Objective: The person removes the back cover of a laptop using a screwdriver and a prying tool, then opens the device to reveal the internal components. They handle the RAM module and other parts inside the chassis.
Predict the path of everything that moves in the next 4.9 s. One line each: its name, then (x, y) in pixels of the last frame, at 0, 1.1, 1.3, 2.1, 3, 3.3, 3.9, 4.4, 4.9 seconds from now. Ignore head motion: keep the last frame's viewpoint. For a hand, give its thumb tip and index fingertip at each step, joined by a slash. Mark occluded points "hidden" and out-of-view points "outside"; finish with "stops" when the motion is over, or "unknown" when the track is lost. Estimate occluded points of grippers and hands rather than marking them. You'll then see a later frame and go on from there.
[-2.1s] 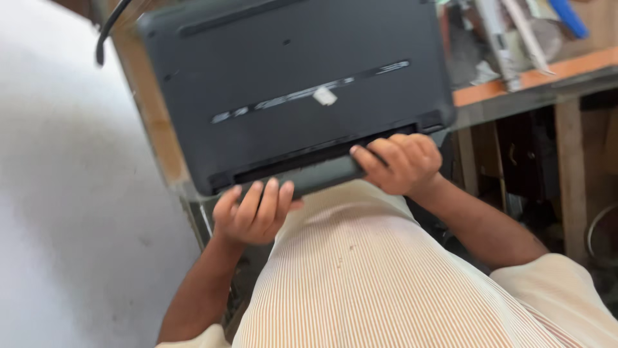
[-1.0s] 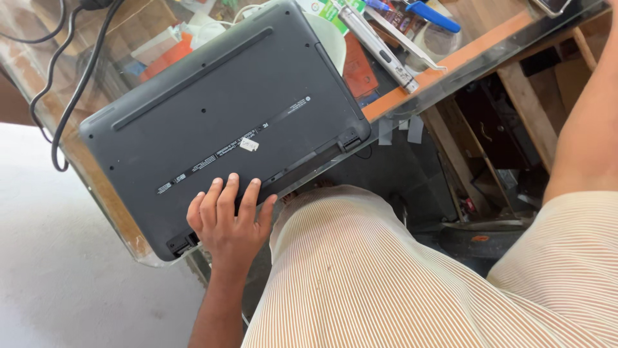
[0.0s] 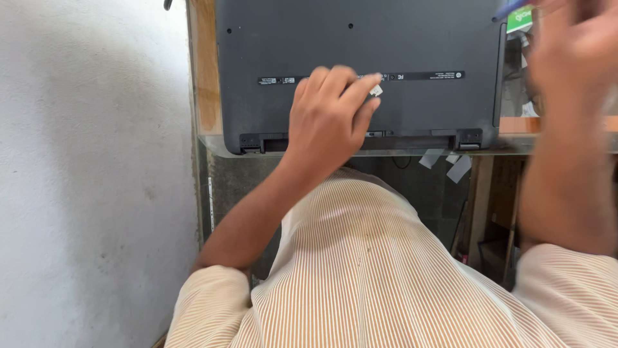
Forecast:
small blue screwdriver: (510, 9) (421, 53) (420, 60) (384, 105) (338, 61) (337, 58) (344, 59) stops
curved metal tweezers: (600, 72) (600, 72) (600, 72) (600, 72) outside (475, 104) (468, 107) (468, 111) (461, 110)
left hand: (376, 101)/(375, 83) (385, 84)/(389, 60) (385, 82)/(390, 59) (385, 105)/(413, 85) (366, 60)/(375, 89) (368, 59)/(375, 87) (377, 63)/(379, 88) stops
right hand: (516, 6)/outside (414, 52)/(447, 19) (422, 57)/(428, 34) (490, 35)/(492, 28) (594, 72)/(583, 67) (436, 93)/(442, 72) (426, 98)/(432, 81) (425, 99)/(431, 83) (422, 98)/(427, 85)

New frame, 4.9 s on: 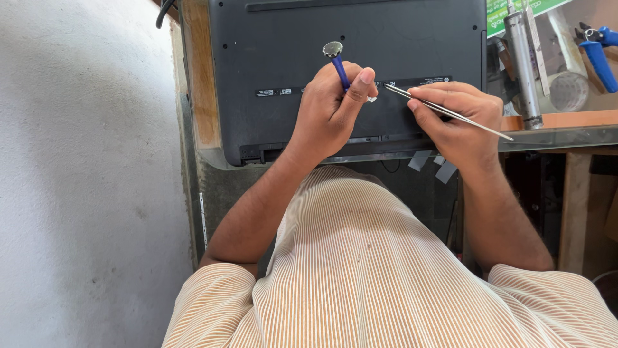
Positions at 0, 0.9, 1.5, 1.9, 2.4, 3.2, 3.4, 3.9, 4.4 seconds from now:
dark gray laptop: (350, 70) (350, 70) (350, 70) (350, 70) (350, 70) (350, 70) (350, 70) (350, 70) (316, 79)
small blue screwdriver: (341, 71) (342, 90) (372, 192) (371, 181) (371, 171) (529, 111) (553, 59) (562, 73) (562, 73)
curved metal tweezers: (448, 111) (574, 119) (468, 215) (556, 175) (487, 166) (548, 100) (564, 69) (578, 73) (578, 73)
left hand: (369, 73)/(370, 94) (375, 90)/(372, 94) (395, 210)/(387, 210) (363, 136)/(359, 131) (373, 178)/(374, 167) (415, 206)/(416, 134) (397, 182)/(404, 143) (382, 154)/(365, 117) (330, 129)/(306, 94)
right hand: (411, 102)/(415, 90) (542, 95)/(540, 87) (432, 216)/(429, 205) (529, 163)/(524, 155) (472, 163)/(466, 150) (546, 96)/(519, 99) (551, 65)/(558, 58) (501, 84)/(507, 70) (393, 173)/(407, 161)

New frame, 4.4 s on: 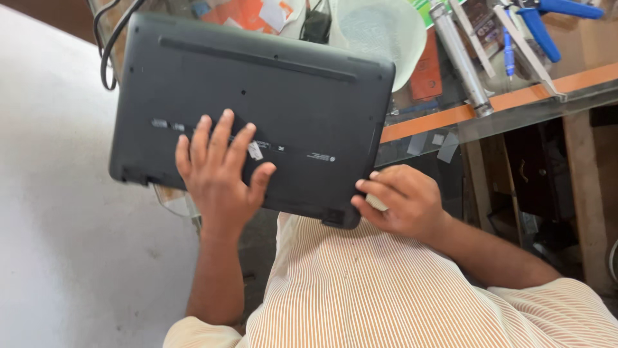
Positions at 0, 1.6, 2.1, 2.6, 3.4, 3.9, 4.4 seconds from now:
dark gray laptop: (251, 118) (246, 121) (265, 118) (273, 100) (292, 93) (280, 114) (265, 109)
silver optical drive: (372, 189) (461, 180) hidden hidden hidden hidden hidden
left hand: (275, 164)/(251, 131) (331, 177)/(332, 159) (372, 154)/(362, 127) (209, 152)/(177, 136) (156, 179)/(150, 160) (241, 188)/(181, 162) (238, 192)/(210, 182)
right hand: (352, 194)/(363, 179) (457, 206)/(450, 205) unknown

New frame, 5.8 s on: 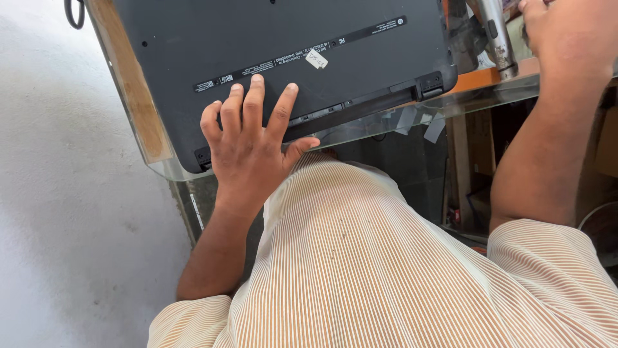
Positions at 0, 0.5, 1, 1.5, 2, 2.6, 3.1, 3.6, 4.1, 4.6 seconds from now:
small blue screwdriver: hidden hidden (395, 76) (388, 82) (374, 82) (368, 91) (378, 84) (384, 79) (370, 80) (383, 82)
left hand: (320, 137)/(288, 86) (322, 129)/(288, 84) (361, 105)/(332, 71) (363, 104)/(335, 68) (356, 104)/(332, 68) (355, 99)/(332, 65) (359, 97)/(353, 79) (361, 95)/(353, 85) (363, 92)/(351, 66) (359, 96)/(348, 77)

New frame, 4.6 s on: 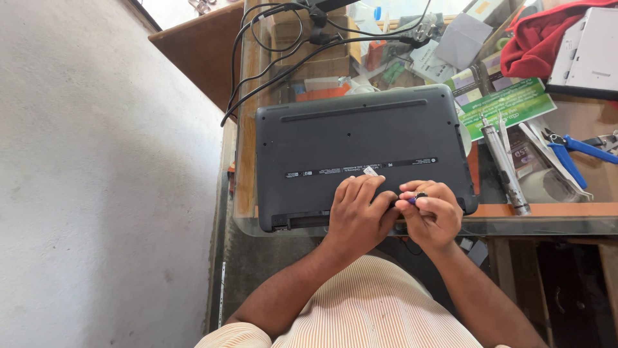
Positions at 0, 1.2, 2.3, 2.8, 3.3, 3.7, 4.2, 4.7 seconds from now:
small blue screwdriver: (413, 200) (400, 203) (412, 195) (424, 196) (465, 199) (476, 201) (459, 215) (452, 219)
left hand: (397, 207)/(390, 192) (395, 210)/(389, 195) (398, 213)/(390, 199) (400, 213)/(390, 199) (386, 210)/(388, 206) (397, 207)/(390, 209) (389, 210)/(382, 213) (395, 220)/(386, 215)
right hand: (399, 203)/(416, 191) (392, 206)/(410, 190) (411, 199)/(433, 178) (412, 197)/(446, 178) (466, 198)/(513, 187) (482, 198)/(527, 191) (496, 213)/(526, 196) (487, 213)/(509, 199)

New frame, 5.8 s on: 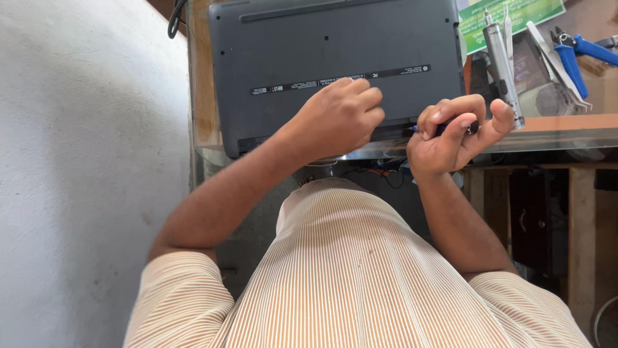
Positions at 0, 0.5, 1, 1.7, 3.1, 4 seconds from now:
small blue screwdriver: (440, 129) (442, 130) (376, 136) (291, 113) (289, 112) (293, 102)
left hand: (368, 124)/(362, 123) (371, 120)/(357, 122) (293, 148)/(293, 167) (291, 134)/(285, 128) (293, 141)/(281, 123) (299, 138)/(279, 126)
right hand: (471, 120)/(500, 97) (481, 126)/(507, 99) (385, 131)/(377, 96) (285, 110)/(286, 88) (292, 120)/(285, 98) (286, 121)/(287, 101)

